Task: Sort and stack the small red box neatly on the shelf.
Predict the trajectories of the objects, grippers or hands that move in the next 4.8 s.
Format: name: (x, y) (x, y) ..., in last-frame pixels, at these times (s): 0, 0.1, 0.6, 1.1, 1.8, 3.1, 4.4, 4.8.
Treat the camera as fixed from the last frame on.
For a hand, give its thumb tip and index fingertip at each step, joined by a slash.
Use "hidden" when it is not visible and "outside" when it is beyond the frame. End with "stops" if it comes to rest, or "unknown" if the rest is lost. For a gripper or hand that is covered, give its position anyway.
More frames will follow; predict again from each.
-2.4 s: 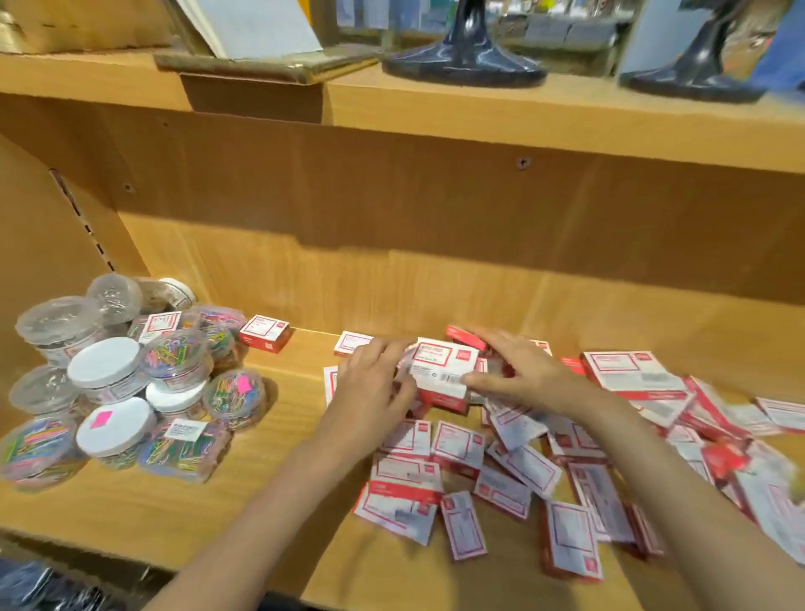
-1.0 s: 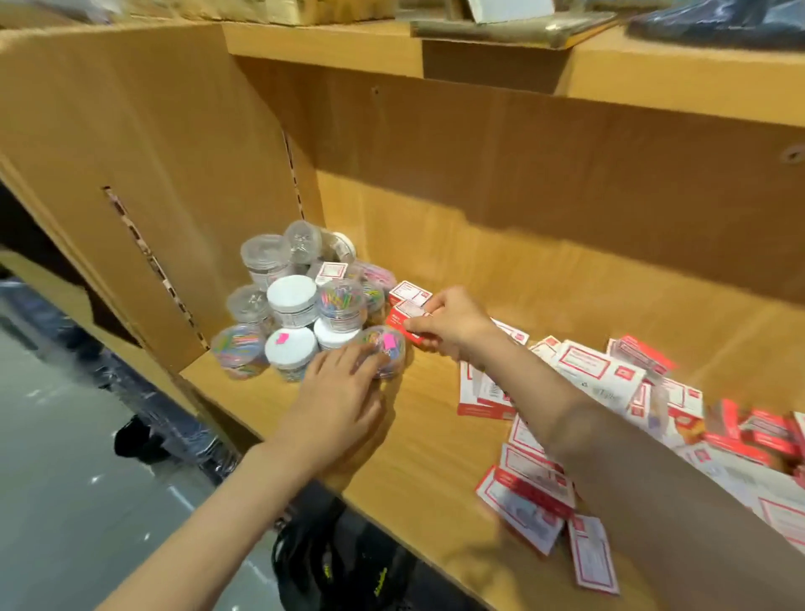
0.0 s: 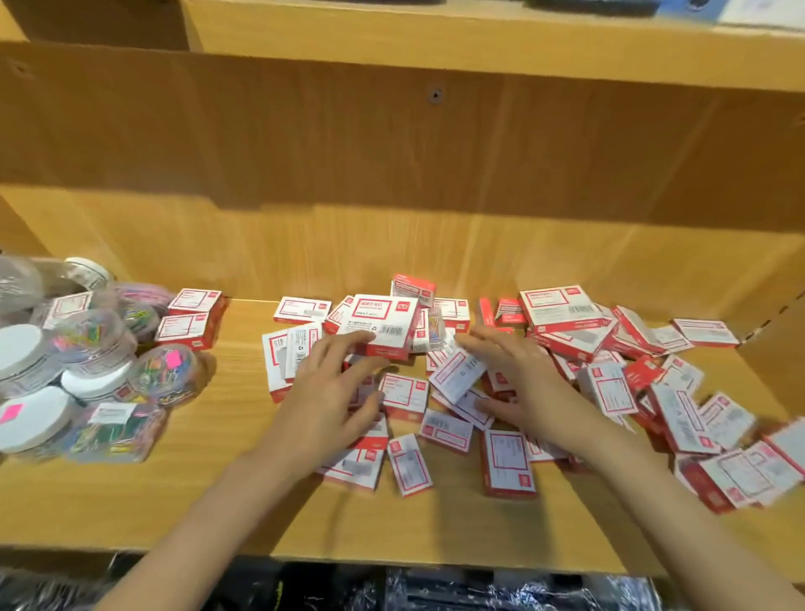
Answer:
small red and white box: (508, 462) (508, 462) (507, 461) (483, 392) (391, 371) (181, 321) stops
small red and white box: (404, 396) (404, 396) (404, 396) (409, 397) hidden (342, 392) (424, 336) (213, 272)
flat red and white staple box: (458, 374) (463, 379) (485, 354) hidden hidden hidden hidden hidden
left hand: (381, 389)/(387, 363) (371, 389)/(370, 365) (407, 435)/(398, 398) (405, 404)/(412, 354) (376, 403)/(363, 342) (136, 407)/(157, 377) (317, 450)/(305, 384) (208, 389)/(217, 372)
right hand: (471, 397)/(456, 333) (476, 388)/(457, 346) (492, 470)/(469, 414) (456, 414)/(458, 366) (386, 406)/(399, 365) (232, 305)/(212, 292) (385, 354)/(391, 338) (218, 282)/(222, 269)

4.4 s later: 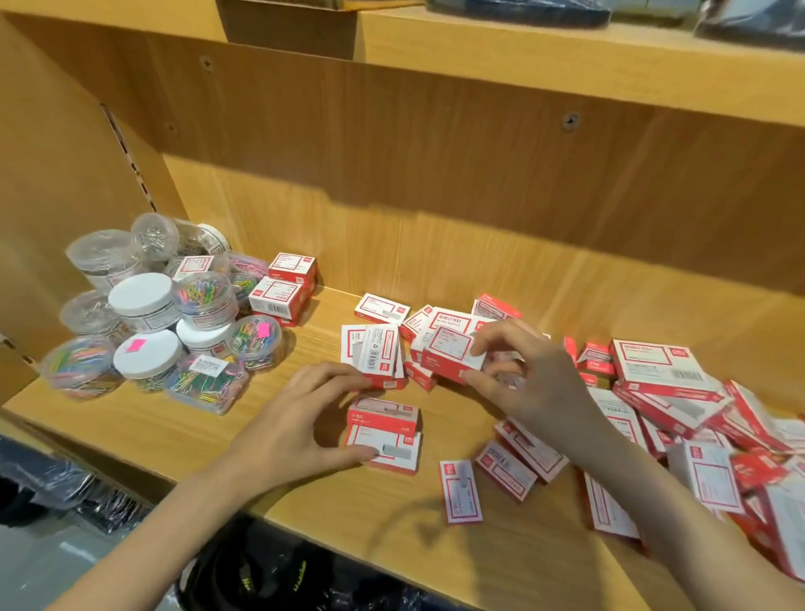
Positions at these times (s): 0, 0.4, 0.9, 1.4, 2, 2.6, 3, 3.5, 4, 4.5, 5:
small red and white box: (506, 365) (313, 259) (293, 256) stops
clear plastic box of clips: (505, 358) (505, 358) (505, 358) (505, 358) (505, 358) (561, 320) (474, 351) (282, 261) (241, 251) stops
small red and white box: hidden (417, 367) (417, 367) (417, 367) (417, 367) (417, 367) (417, 367) (417, 367) (417, 367) (423, 361) (428, 340)
flat red and white staple box: (379, 349) (379, 349) (379, 349) (379, 349) (379, 349) (379, 349) (379, 349) (379, 349) (379, 349) (382, 347) (351, 350)
large red and white staple box: (453, 343) (453, 343) (453, 343) (453, 343) (453, 343) (453, 343) hidden hidden hidden (455, 362) (461, 364)
flat red and white staple box: hidden hidden hidden (539, 408) (529, 435) (532, 448) stops
left hand: (376, 451)/(376, 383) (291, 365)/(299, 351) (301, 368)/(316, 353) (449, 390)/(465, 361) (425, 404)/(440, 355) (452, 393)/(449, 349) (457, 362)/(456, 334) (218, 350)/(228, 322) (259, 371)/(274, 342) (399, 382)/(408, 349) (364, 381)/(378, 349)
right hand: (461, 373)/(473, 360) (318, 269)/(326, 258) (432, 305)/(431, 311) (539, 436)/(563, 400) (516, 424)/(528, 392) (566, 314)/(589, 276) (488, 370)/(495, 318) (275, 254)/(303, 238) (346, 267)/(342, 266) (429, 388)/(435, 350) (404, 352)/(426, 326)

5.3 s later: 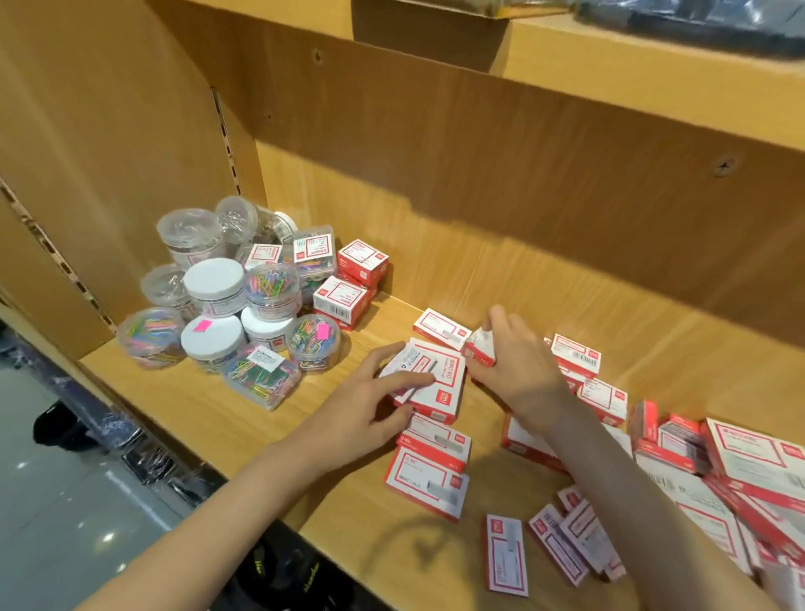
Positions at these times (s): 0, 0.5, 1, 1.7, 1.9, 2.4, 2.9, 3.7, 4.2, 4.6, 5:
small red and white box: (485, 350) (466, 299) (277, 230) (272, 224) stops
small red and white box: (482, 345) (440, 318) (272, 253) (285, 246) stops
flat red and white staple box: (441, 329) (441, 329) (441, 329) (441, 329) (441, 329) (438, 329) (443, 325) (400, 321) (508, 339) (709, 438) (692, 426)
flat red and white staple box: (409, 372) (400, 367) (365, 368) (369, 370) (373, 368) (373, 373) (371, 381) (389, 331) (498, 353) (695, 448) (696, 446)
large red and white staple box: (535, 441) (535, 441) (535, 441) (535, 441) (535, 441) (535, 441) (535, 441) (535, 441) (535, 441) (535, 441) (568, 436)
left hand: (415, 404)/(438, 377) (411, 395)/(428, 363) (251, 361)/(265, 323) (349, 388)/(372, 357) (365, 402)/(380, 383) (362, 409)/(378, 388) (378, 403)/(381, 373) (291, 346)/(293, 305) (388, 354)/(402, 308) (539, 403)/(553, 362) (588, 462)/(577, 393)
right hand: (461, 348)/(480, 325) (440, 321)/(459, 281) (261, 251)/(268, 216) (426, 412)/(428, 371) (448, 422)/(450, 383) (435, 345)/(437, 320) (431, 339)/(443, 325) (391, 343)/(399, 318) (523, 345)/(518, 356) (699, 456)/(716, 435) (679, 468)/(694, 407)

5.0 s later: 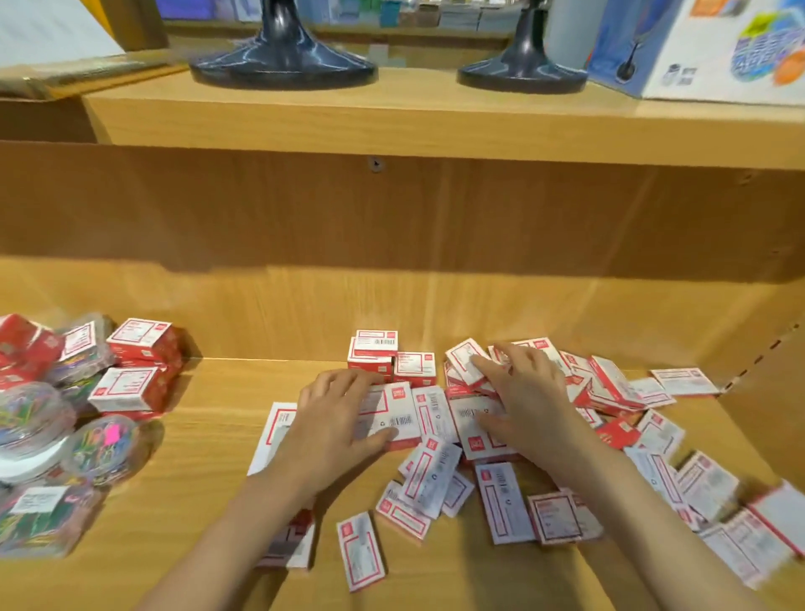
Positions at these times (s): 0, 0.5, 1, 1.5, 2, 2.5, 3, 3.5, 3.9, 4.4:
flat red and white staple box: (469, 360) (435, 377) (435, 377) hidden hidden hidden hidden hidden hidden hidden
flat red and white staple box: (430, 475) (428, 467) (427, 423) (434, 385) stops
small red and white box: (562, 517) (562, 517) (562, 517) (562, 517) (553, 503) (517, 482) (357, 405) (76, 451) (64, 438) (71, 427)
small red and white box: hidden hidden hidden (593, 511) (585, 484) (578, 460) (454, 404) (163, 378) (99, 375) (99, 375)
left hand: (398, 431)/(387, 374) (365, 462)/(363, 435) (307, 527)/(303, 470) (331, 503)/(336, 458) (491, 534)/(487, 468) (511, 510)/(508, 453) (352, 431)/(338, 416) (82, 477)/(38, 474) (62, 459)/(12, 434) (381, 418)/(381, 374)
right hand: (472, 397)/(468, 344) (441, 457)/(426, 442) (418, 446)/(410, 417) (499, 396)/(492, 379) (549, 526)/(538, 460) (573, 484)/(573, 403) (434, 438)/(447, 378) (150, 410)/(173, 361) (150, 375)/(125, 356) (502, 388)/(496, 388)

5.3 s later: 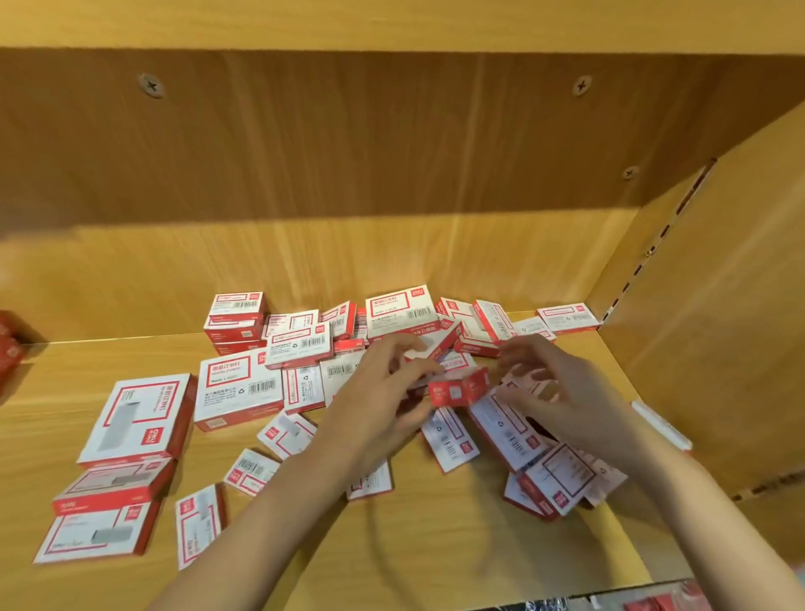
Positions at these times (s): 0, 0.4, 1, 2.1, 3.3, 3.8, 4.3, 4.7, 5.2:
small red and white box: (458, 388) (461, 402) (360, 383) outside hidden hidden hidden outside outside
small red and white box: (558, 479) (564, 477) (431, 350) outside hidden hidden hidden outside outside
small red and white box: hidden hidden (507, 432) (507, 432) (507, 432) (578, 405) (502, 396) (319, 324) outside
left hand: (434, 399)/(439, 366) (448, 423)/(469, 381) (344, 391)/(345, 359) outside (396, 359)/(401, 322) (484, 399)/(496, 372) (439, 434)/(449, 420) (266, 394)/(280, 380) outside
right hand: (488, 388)/(490, 349) (519, 480)/(519, 386) (411, 330)/(400, 330) outside (540, 396)/(546, 361) (575, 441)/(543, 379) (488, 407)/(468, 363) (346, 348)/(347, 303) outside

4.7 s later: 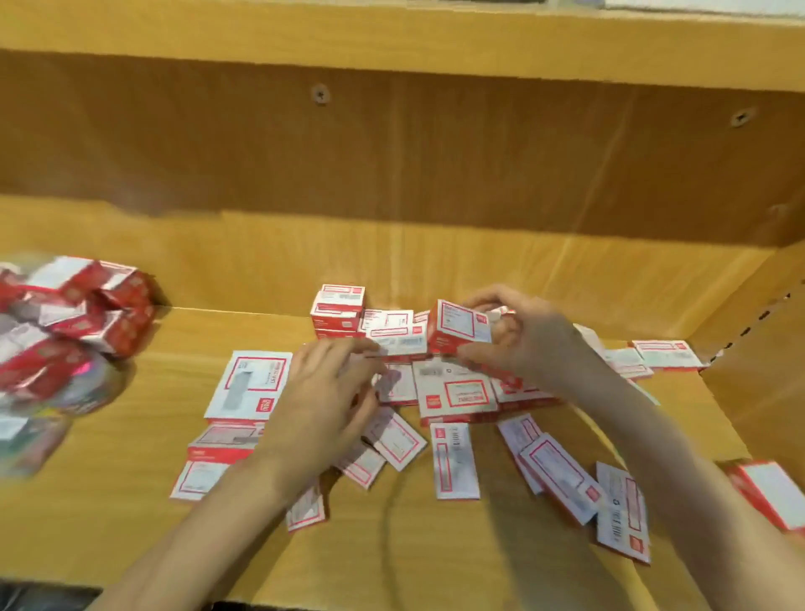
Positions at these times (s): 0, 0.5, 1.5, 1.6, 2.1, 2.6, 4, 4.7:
small red and white box: (460, 329) (119, 366) (146, 351) stops
large red and white staple box: (495, 323) (495, 323) (495, 323) (495, 323) (495, 323) (580, 312) (586, 336) (615, 351)
large red and white staple box: (516, 356) (516, 356) (516, 356) (516, 356) (516, 356) (587, 354) hidden hidden
large red and white staple box: (523, 384) (523, 384) (523, 384) (523, 384) (523, 384) (523, 384) (518, 364) (499, 355)
left hand: (373, 384)/(383, 373) (81, 473)/(98, 449) (308, 419)/(316, 398) (340, 424)/(347, 396) (426, 408)/(429, 353) (461, 401)/(447, 360) (528, 367)/(518, 348) (456, 339)/(449, 321)
right hand: (454, 353)/(459, 310) (142, 380)/(133, 350) (438, 390)/(430, 373) (462, 412)/(458, 370) (516, 369)/(517, 312) (567, 353)/(577, 299) (587, 337)/(594, 314) (515, 359)/(492, 313)

